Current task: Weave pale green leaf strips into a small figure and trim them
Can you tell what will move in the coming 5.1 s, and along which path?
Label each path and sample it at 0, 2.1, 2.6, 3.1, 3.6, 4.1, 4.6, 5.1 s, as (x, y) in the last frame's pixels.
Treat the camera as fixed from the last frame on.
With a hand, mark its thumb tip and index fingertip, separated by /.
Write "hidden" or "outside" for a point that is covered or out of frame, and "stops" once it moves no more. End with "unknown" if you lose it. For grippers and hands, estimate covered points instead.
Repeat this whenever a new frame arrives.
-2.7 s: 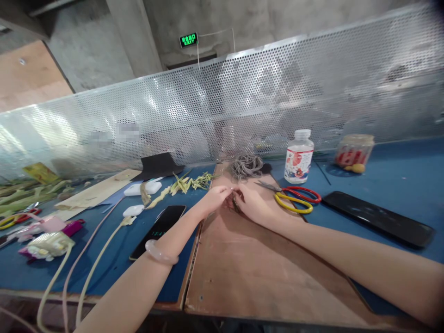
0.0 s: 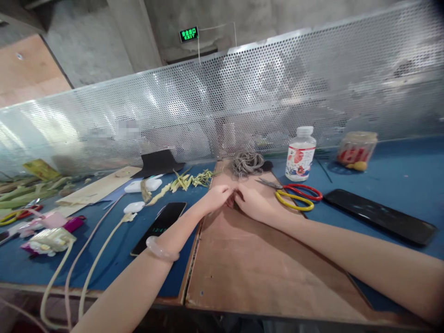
small woven green leaf figure: hidden (228, 195) (231, 191) (233, 188) (231, 187) (237, 193) (238, 209) (238, 209)

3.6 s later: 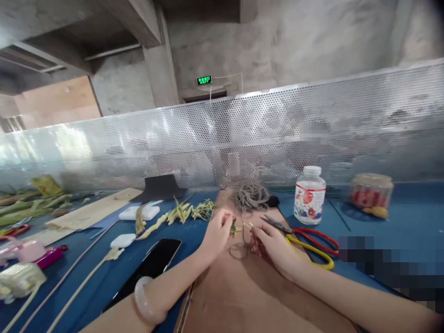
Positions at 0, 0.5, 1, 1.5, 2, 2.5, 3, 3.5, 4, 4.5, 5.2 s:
small woven green leaf figure: (237, 228) (243, 236) (244, 259) (244, 259) (244, 262) (246, 262) (251, 262) (251, 258) stops
left hand: (235, 217)/(238, 220) (235, 216)/(243, 234) (245, 223)/(249, 232) (248, 228)/(247, 242) (248, 231)/(246, 243) (248, 232)/(246, 243) (251, 235)/(253, 241) (248, 229)/(252, 245) (249, 231)/(248, 245) (251, 233)/(253, 241) (248, 232)/(250, 240)
right hand: (253, 229)/(254, 234) (255, 226)/(256, 233) (250, 232)/(249, 237) (249, 237)/(248, 242) (248, 238)/(246, 242) (248, 236)/(247, 241) (251, 236)/(250, 239) (251, 242)/(250, 243) (250, 240)/(247, 241) stops

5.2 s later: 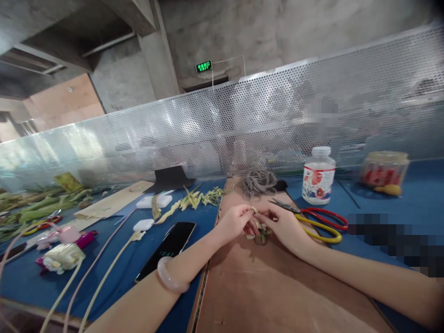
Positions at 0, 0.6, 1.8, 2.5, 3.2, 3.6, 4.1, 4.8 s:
left hand: (256, 210)/(258, 218) (256, 213)/(257, 221) (258, 214)/(257, 225) (257, 213)/(257, 225) (257, 211)/(259, 221) (259, 213)/(259, 222) (258, 213)/(259, 216) (256, 211)/(257, 209)
right hand: (258, 215)/(256, 216) (257, 216)/(250, 208) (259, 218)/(251, 210) (258, 218)/(249, 210) (260, 215)/(251, 210) (261, 214)/(251, 208) (261, 213)/(254, 209) (261, 212)/(257, 210)

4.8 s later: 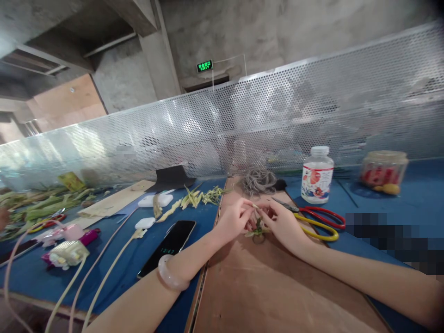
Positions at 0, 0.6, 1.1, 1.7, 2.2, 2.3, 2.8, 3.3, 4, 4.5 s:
left hand: (254, 209)/(256, 207) (255, 210)/(256, 209) (255, 210)/(255, 208) (255, 210)/(257, 212) (254, 212)/(256, 214) (254, 212)/(256, 214) (254, 213)/(256, 215) (254, 214)/(256, 217) stops
right hand: (259, 210)/(256, 208) (259, 213)/(253, 210) (259, 212)/(255, 211) (259, 212)/(256, 212) (259, 213)/(257, 213) (259, 213)/(257, 213) (259, 214)/(256, 215) (259, 216)/(256, 216) stops

